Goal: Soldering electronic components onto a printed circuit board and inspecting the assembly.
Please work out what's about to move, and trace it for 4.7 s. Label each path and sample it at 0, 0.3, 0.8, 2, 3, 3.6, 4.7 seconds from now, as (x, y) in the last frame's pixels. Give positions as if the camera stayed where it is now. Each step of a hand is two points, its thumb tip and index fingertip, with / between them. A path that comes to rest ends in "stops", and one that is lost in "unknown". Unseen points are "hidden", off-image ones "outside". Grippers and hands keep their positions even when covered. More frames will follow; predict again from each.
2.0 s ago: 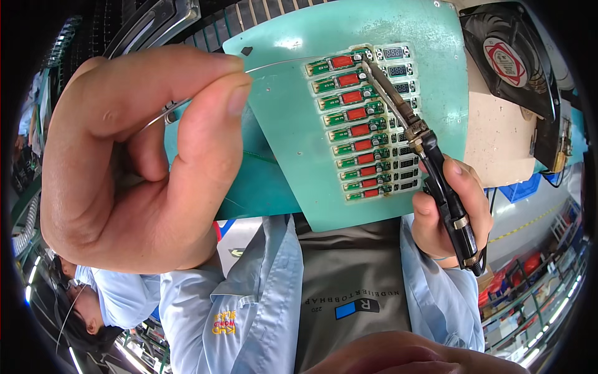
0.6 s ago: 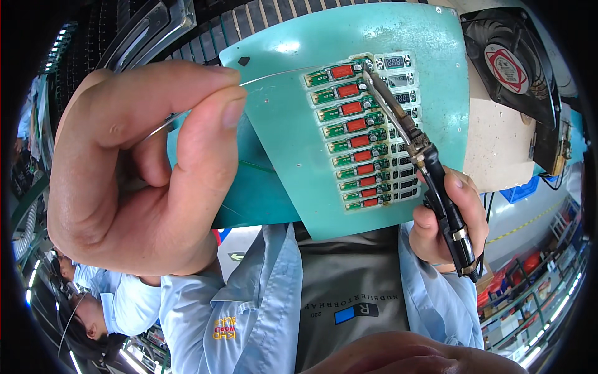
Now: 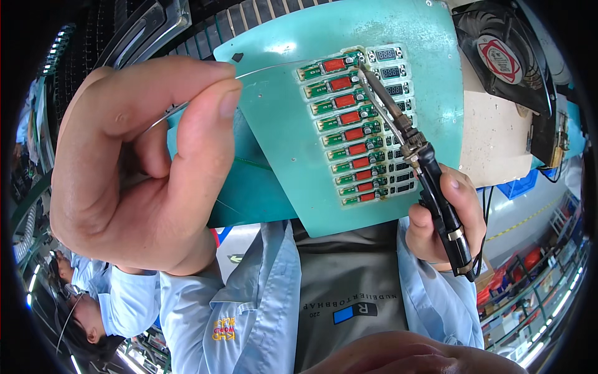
black-handled soldering iron: (427, 166) (426, 165) (425, 165) (430, 180) (428, 177) (437, 180) (427, 188)
thin silver solder wire: (235, 78) (241, 78) (247, 75) (255, 100) (249, 94) (243, 101) (271, 115)
left hand: (197, 87)/(195, 66) (203, 87)/(202, 66) (207, 86)/(205, 66) (217, 111)/(218, 90) (216, 105)/(219, 85) (211, 109)/(207, 92) (234, 118)/(239, 101)
right hand: (400, 208)/(446, 175) (395, 201)/(443, 169) (393, 207)/(442, 172) (403, 213)/(443, 188) (403, 218)/(443, 188) (412, 227)/(461, 203) (403, 227)/(442, 198)

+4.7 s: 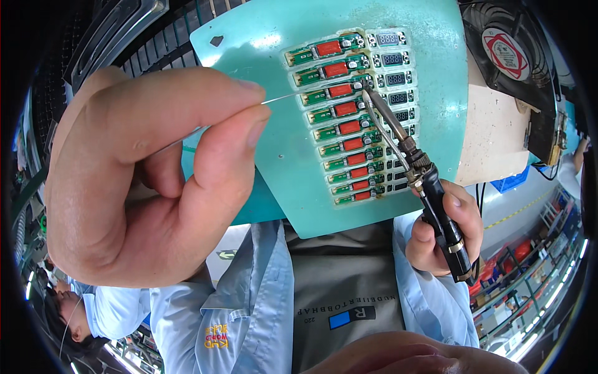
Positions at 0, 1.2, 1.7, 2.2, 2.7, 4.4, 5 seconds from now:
black-handled soldering iron: (429, 184) (430, 196) (427, 194) (427, 194) (436, 199) (434, 203) (428, 200)
thin silver solder wire: (263, 103) (282, 118) (288, 120) (291, 116) (291, 129) hidden (321, 125)
left hand: (219, 106)/(225, 85) (245, 126)/(248, 106) (254, 125)/(253, 105) (254, 121)/(257, 106) (256, 131)/(261, 112) unknown
right hand: (403, 225)/(445, 196) (409, 232)/(448, 208) (403, 230)/(441, 205) (403, 232)/(441, 206) (411, 240)/(453, 217) (411, 246)/(451, 220) (405, 235)/(444, 212)

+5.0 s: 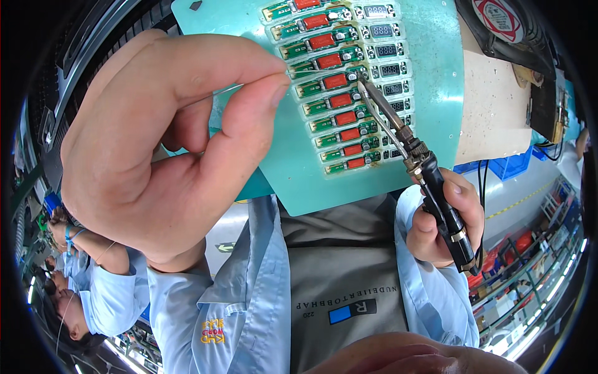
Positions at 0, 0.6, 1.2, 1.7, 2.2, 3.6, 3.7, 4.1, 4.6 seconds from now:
black-handled soldering iron: (428, 173) (444, 179) (534, 141) (428, 198) (417, 194) (419, 189) (419, 189) (427, 193) (421, 198)
thin silver solder wire: (287, 72) (265, 75) (221, 132) (268, 107) (281, 101) (293, 93) (289, 92) (288, 97) (303, 114)
left hand: (248, 76)/(247, 52) (223, 92)/(229, 65) (214, 129)/(199, 127) (240, 106)/(234, 98) (250, 102)/(244, 88) (260, 96)/(260, 79) (257, 96)/(257, 80) (259, 97)/(254, 83) (272, 115)/(273, 104)
right hand: (403, 215)/(447, 186) (417, 231)/(469, 203) (525, 150)/(538, 145) (404, 224)/(444, 213) (391, 230)/(432, 201) (397, 230)/(436, 198) (397, 230)/(436, 199) (400, 238)/(444, 204) (398, 240)/(436, 209)

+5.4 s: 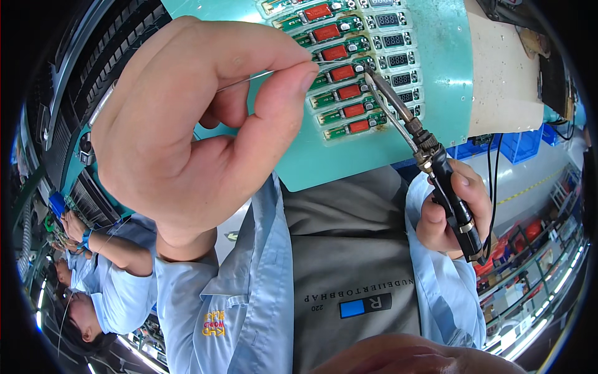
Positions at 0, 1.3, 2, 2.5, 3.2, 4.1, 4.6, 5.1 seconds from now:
black-handled soldering iron: (435, 162) (434, 174) (435, 173) (437, 176) (441, 183) (441, 181) (436, 185) (445, 187)
thin silver solder wire: (313, 61) (315, 86) (327, 88) (319, 82) (335, 104) (345, 106) (338, 104) (331, 102)
left hand: (282, 65)/(282, 49) (282, 87)/(284, 72) (295, 85)/(295, 71) (287, 80)/(281, 62) (308, 99)/(316, 85) (320, 102)/(323, 89) unknown
right hand: (414, 206)/(453, 175) (411, 218)/(452, 188) (413, 220)/(454, 190) (415, 224)/(456, 190) (422, 230)/(461, 198) (420, 229)/(457, 195) (414, 232)/(452, 197) (424, 238)/(464, 204)

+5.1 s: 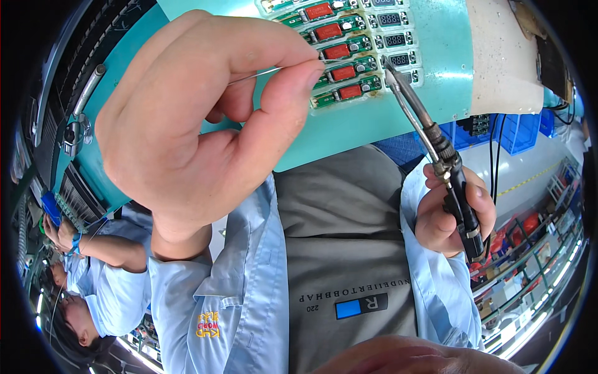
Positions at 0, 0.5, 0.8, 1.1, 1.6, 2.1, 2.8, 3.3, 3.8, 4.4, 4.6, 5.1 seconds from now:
black-handled soldering iron: (449, 165) (446, 172) (437, 169) (436, 169) (435, 171) (451, 178) (545, 96) hidden hidden hidden hidden hidden
thin silver solder wire: (320, 60) (332, 72) (339, 78) (346, 81) (348, 75) (329, 74) (303, 94) (194, 110) (116, 92) (143, 109) (96, 205) (341, 119)
green circuit board fixture with orange lid: (335, 26) (335, 26) (335, 26) (335, 26) (335, 26) (335, 26) (335, 26) (335, 26) (335, 26) (307, 23) (264, 31) (350, 6)
left hand: (286, 61)/(281, 40) (299, 71)/(301, 50) (309, 75)/(312, 59) (311, 74)/(319, 60) (320, 72)/(328, 57) (297, 72)/(296, 52) (286, 94)/(284, 87) (210, 105)/(187, 106) (109, 127)/(130, 93) (194, 82)/(174, 43) (147, 175)/(114, 101) (256, 144)/(340, 156)
right hand: (429, 223)/(471, 184) (426, 225)/(471, 190) (419, 217)/(457, 183) (418, 219)/(456, 184) (414, 221)/(454, 184) (436, 241)/(477, 203) (542, 105)/(549, 99) unknown

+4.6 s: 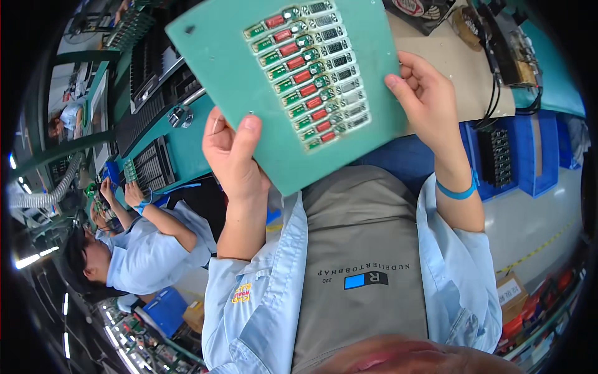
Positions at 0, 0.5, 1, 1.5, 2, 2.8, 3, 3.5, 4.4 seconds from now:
thin silver solder wire: (215, 126) (321, 102) (354, 108) (310, 100) (302, 121) (262, 122) (264, 122) (267, 128) (274, 126)
green circuit board fixture with orange lid: (301, 79) (313, 66) (320, 62) (323, 60) (317, 59) (312, 64) (314, 64) (298, 65) (317, 59)
left hand: (251, 117)/(240, 93) (295, 121)/(317, 108) (334, 125)/(351, 110) (307, 118)/(308, 102) (298, 117)/(295, 109) (281, 121)/(258, 100) (284, 123)/(259, 98) (286, 122)/(263, 100) (289, 123)/(267, 102)
right hand: (385, 77)/(388, 54) (405, 36)/(389, 10) (405, 65)/(396, 35) (401, 57)/(394, 38) (370, 90)/(384, 80) (348, 116)/(328, 95) (348, 118)/(331, 111) outside outside

